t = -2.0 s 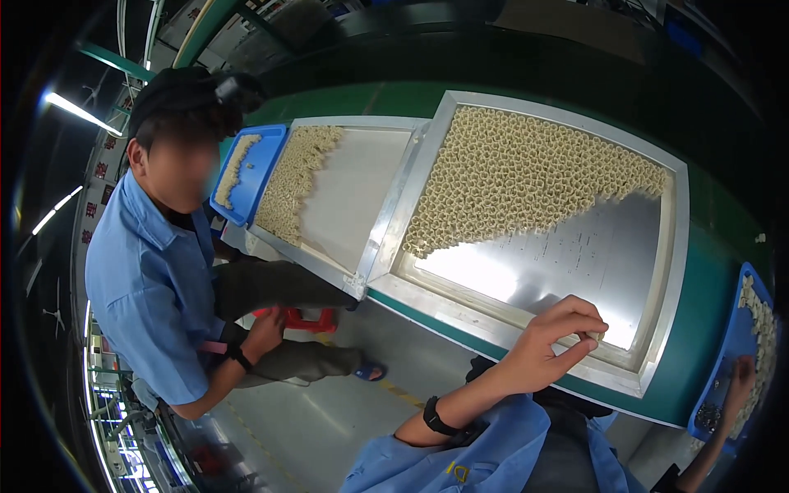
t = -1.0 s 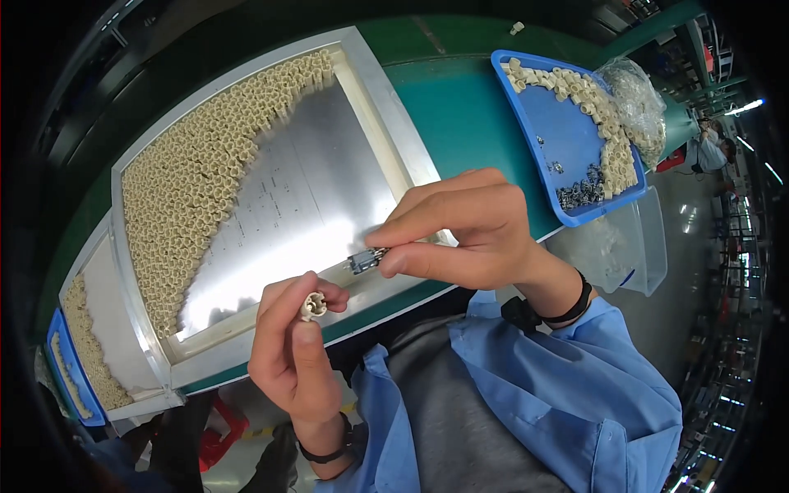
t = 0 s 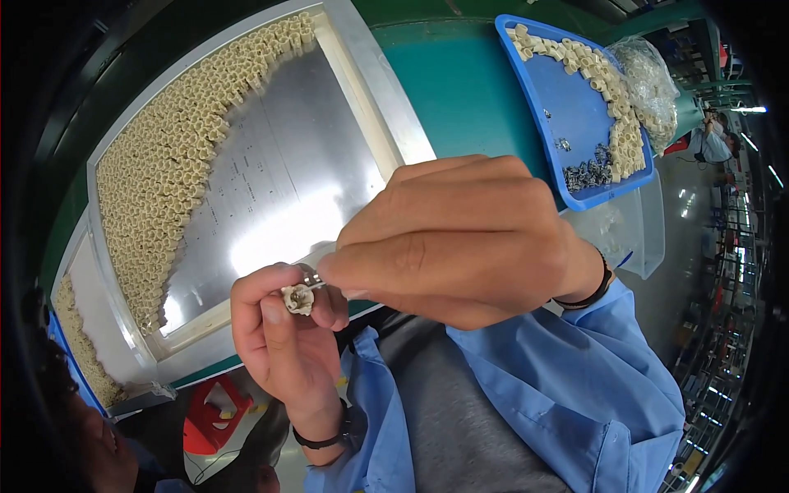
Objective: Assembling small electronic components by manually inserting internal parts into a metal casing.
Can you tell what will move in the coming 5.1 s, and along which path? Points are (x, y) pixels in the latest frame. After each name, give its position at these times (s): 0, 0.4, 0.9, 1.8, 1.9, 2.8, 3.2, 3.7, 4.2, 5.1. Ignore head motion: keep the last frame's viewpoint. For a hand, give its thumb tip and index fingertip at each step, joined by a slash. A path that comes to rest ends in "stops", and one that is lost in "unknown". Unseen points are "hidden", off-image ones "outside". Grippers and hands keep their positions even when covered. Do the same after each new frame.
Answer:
cream plastic socket housing: (297, 298) (289, 291) (302, 291) (333, 291) (334, 289) (294, 264) (312, 267) (367, 285) (351, 324) (395, 196)
small metal contact insert: (314, 280) (311, 272) (323, 285) (341, 296) (342, 293) (299, 262) (317, 265) (383, 279) (360, 330) hidden
cream cylindrical cap: hidden hidden hidden hidden hidden hidden (541, 62) (464, 199) (359, 329) (399, 169)
left hand: (261, 306)/(289, 271) (251, 297)/(271, 261) (264, 297)/(291, 267) (298, 289)/(325, 263) (299, 288)/(327, 262) (284, 273)/(295, 238) (298, 270)/(309, 237) (357, 294)/(358, 255) (335, 338)/(352, 299) (328, 251)/(352, 204)
right hand: (365, 275)/(338, 260) (354, 280)/(348, 253) (349, 270)/(361, 263) (352, 281)/(356, 272) (349, 277)/(349, 270) (527, 63)/(526, 50) (540, 68)/(537, 56) (474, 206)/(444, 162) (395, 321)/(375, 329) (414, 192)/(372, 154)

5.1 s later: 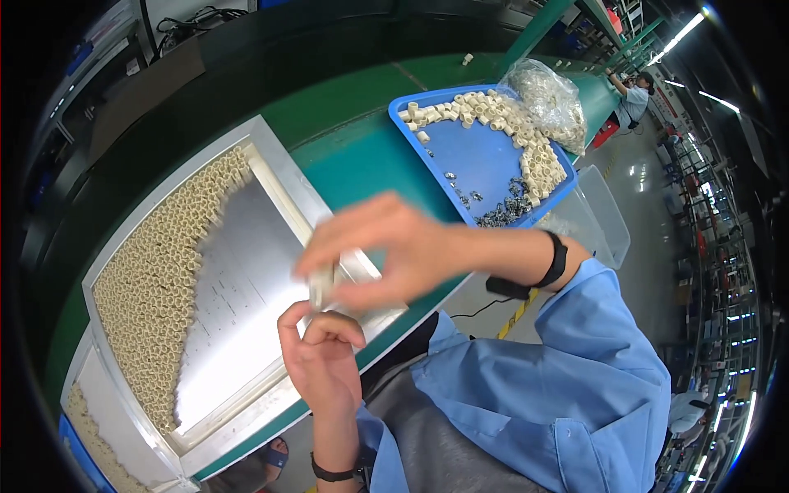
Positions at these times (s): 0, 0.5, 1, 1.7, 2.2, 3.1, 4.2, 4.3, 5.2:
cream plastic socket housing: (319, 299) (358, 82) (353, 91) (392, 87) stops
cream cylindrical cap: (320, 280) (363, 77) (364, 81) (398, 77) stops
cream plastic socket housing: hidden hidden hidden hidden hidden hidden (325, 377) (324, 378) (304, 376)
small metal contact insert: hidden hidden hidden hidden hidden hidden (336, 359) (336, 361) (317, 343)
left hand: (293, 343)/(305, 307) (272, 374)/(290, 361) (263, 380)/(267, 370) (193, 328)/(190, 323) (194, 319)/(190, 312) (200, 316)/(195, 311) (332, 375)/(305, 368) (331, 374)/(304, 367) (310, 376)/(286, 368)
right hand: (338, 290)/(301, 275) (365, 88)/(364, 78) (378, 88)/(375, 70) (471, 155)/(468, 143) (469, 160)/(474, 163) (477, 149)/(473, 145) (357, 364)/(336, 348) (353, 367)/(335, 351) (328, 353)/(308, 331)

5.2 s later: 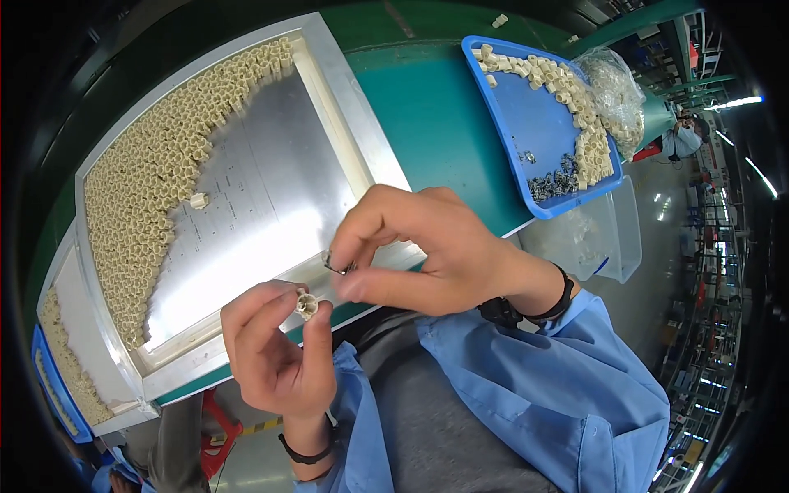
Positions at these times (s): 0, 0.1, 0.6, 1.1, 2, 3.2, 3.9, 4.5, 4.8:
cream plastic socket housing: (306, 304) (304, 301) (307, 297) (314, 295) hidden (308, 281) (405, 257) (415, 289) (416, 293)
small metal contact insert: (338, 265) (329, 261) (311, 291) hidden hidden (307, 280) (409, 253) (421, 277) (423, 286)
cream cylindrical cap: hidden hidden hidden hidden hidden hidden (498, 185) (457, 272) (448, 278)
left hand: (312, 306)/(286, 290) (312, 306)/(286, 290) (321, 304)/(293, 294) (330, 306)/(303, 297) (346, 313)/(324, 293) (303, 286)/(296, 269) (404, 263)/(397, 234) (413, 291)/(411, 268) (423, 299)/(413, 274)
right hand: (349, 280)/(329, 245) (345, 284)/(329, 247) (317, 313)/(323, 282) (317, 318)/(334, 282) (369, 308)/(359, 304) (515, 76)/(519, 72) (505, 203)/(496, 174) (469, 280)/(462, 275) (470, 286)/(467, 289)

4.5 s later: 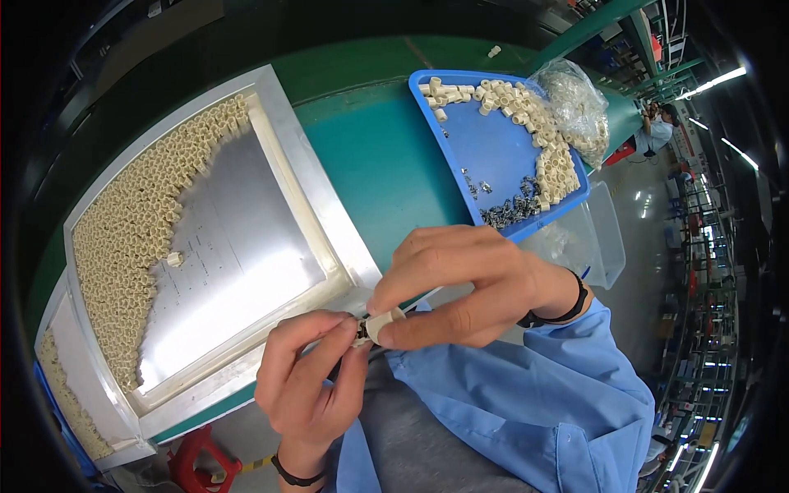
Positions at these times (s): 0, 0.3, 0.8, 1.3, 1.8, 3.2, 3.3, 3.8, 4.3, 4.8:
cream plastic socket housing: (360, 338) (363, 340) (335, 344) (341, 293) (376, 80) (435, 51) stops
cream cylindrical cap: (385, 325) (381, 330) (366, 305) (350, 278) (386, 66) (440, 45) stops
cream plastic socket housing: (175, 259) (175, 259) (175, 259) (175, 259) (175, 259) hidden hidden (254, 312) (315, 311) (309, 313)
small metal contact insert: (445, 133) (445, 133) (445, 133) (445, 133) (445, 133) (445, 133) (445, 133) (446, 133) (440, 181) (353, 269)
left hand: (359, 339)/(348, 322) (369, 346)/(352, 326) (348, 336)/(323, 330) (354, 299)/(323, 275) (311, 274)/(287, 247) (175, 282)/(177, 266) (176, 276)/(176, 259) (255, 318)/(253, 304) (313, 318)/(311, 298) (312, 322)/(304, 302)
right hand: (400, 330)/(386, 330) (402, 335)/(395, 340) (371, 337)/(359, 338) (364, 284)/(336, 271) (387, 70)/(380, 59) (470, 113)/(464, 100) (473, 123)/(469, 111) (445, 140)/(441, 130) (442, 182)/(422, 169) (365, 265)/(341, 259)

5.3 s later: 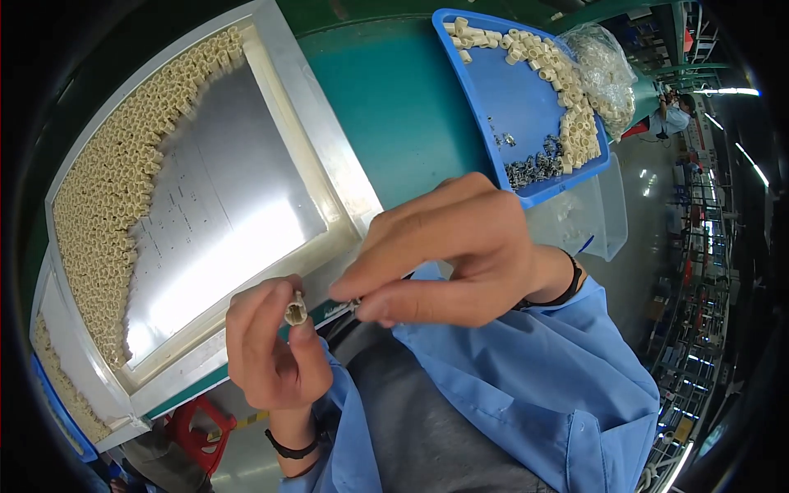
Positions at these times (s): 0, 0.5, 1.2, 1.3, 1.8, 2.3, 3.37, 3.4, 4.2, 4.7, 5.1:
cream plastic socket housing: (296, 312) (284, 345) (295, 355) (297, 355) (279, 317) (295, 297) (358, 277) (357, 278) (420, 206) (358, 211) (356, 228)
small metal contact insert: (354, 304) (286, 347) (303, 360) (305, 361) (275, 317) (294, 297) (368, 286) (367, 285) hidden hidden hidden
cream cylindrical cap: hidden hidden hidden hidden (496, 52) (456, 44) (378, 282) (376, 287) (423, 202) (341, 221) (362, 229)
left hand: (299, 311)/(283, 282) (273, 360)/(283, 310) (269, 361)/(302, 317) (268, 362)/(301, 310) (254, 331)/(274, 279) (280, 312)/(290, 265) (355, 296)/(355, 258) (352, 298)/(353, 260) (383, 255)/(391, 215) (323, 230)/(338, 195) (319, 247)/(326, 193)
right hand: (368, 300)/(337, 279) (316, 334)/(297, 342) (332, 354)/(318, 346) (339, 354)/(326, 344) (356, 283)/(318, 258) (463, 61)/(458, 51) (387, 290)/(389, 261) (388, 300)/(388, 269) (416, 244)/(425, 213) (335, 247)/(297, 234) (352, 259)/(312, 240)

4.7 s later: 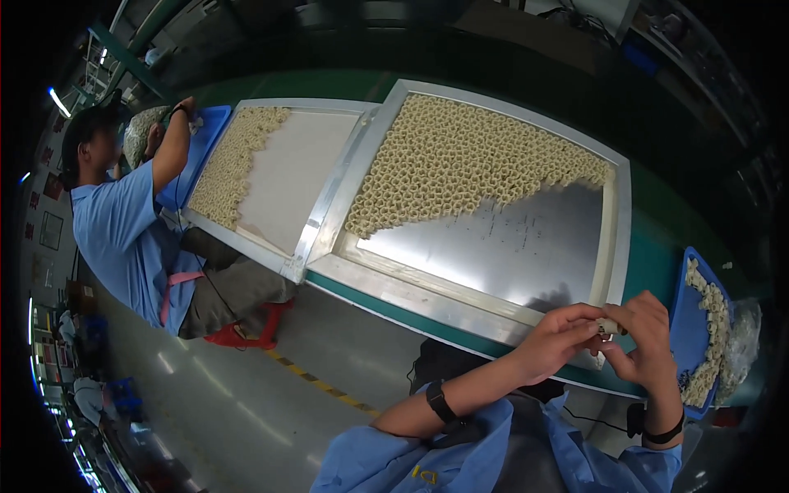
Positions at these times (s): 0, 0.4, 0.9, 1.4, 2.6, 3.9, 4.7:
cream plastic socket housing: (600, 329) (599, 333) (717, 223) hidden (714, 246) stops
cream cylindrical cap: (609, 325) (619, 332) (723, 225) (705, 234) (719, 245) stops
left hand: (593, 322)/(607, 312) (593, 327)/(607, 307) (521, 306)/(530, 299) (519, 290)/(526, 276) (399, 272)/(366, 214) (522, 194)/(530, 162) (527, 191)/(529, 188)
right hand: (606, 334)/(608, 313) (606, 345)/(607, 321) (714, 221)/(717, 223) (702, 235)/(703, 235) (712, 312)/(718, 300) (671, 368)/(674, 361) (672, 356)/(676, 353)

